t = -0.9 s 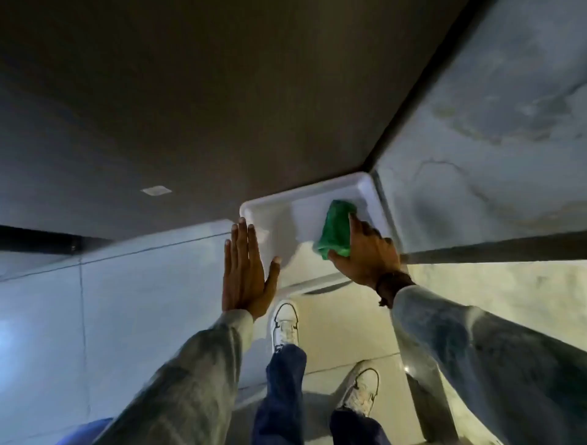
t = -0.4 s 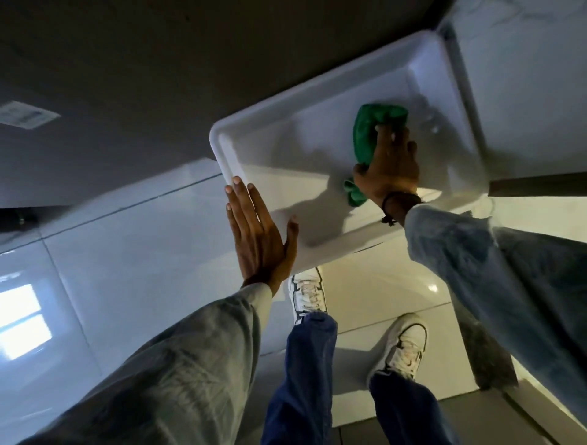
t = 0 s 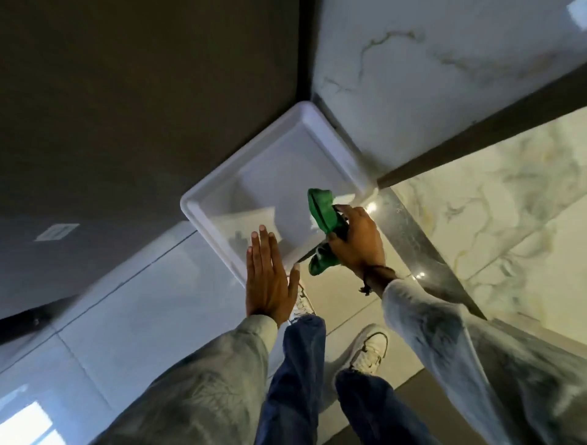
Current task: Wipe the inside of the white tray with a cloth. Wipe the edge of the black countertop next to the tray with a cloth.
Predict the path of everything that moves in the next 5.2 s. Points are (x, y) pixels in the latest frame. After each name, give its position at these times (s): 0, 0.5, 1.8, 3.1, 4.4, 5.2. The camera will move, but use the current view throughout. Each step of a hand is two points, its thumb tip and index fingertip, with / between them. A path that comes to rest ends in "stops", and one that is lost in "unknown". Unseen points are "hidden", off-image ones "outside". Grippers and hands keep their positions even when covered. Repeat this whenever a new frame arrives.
green cloth: (326, 225) (415, 266) (384, 218) (415, 260) (409, 230) (456, 302)
left hand: (298, 262)/(269, 233) (370, 266)/(367, 236) (357, 234)/(352, 215) (367, 245)/(362, 226) stops
right hand: (330, 235)/(334, 210) (414, 276)/(425, 258) (372, 216)/(381, 199) (408, 250)/(426, 243) (402, 221)/(417, 212) (451, 296)/(465, 301)

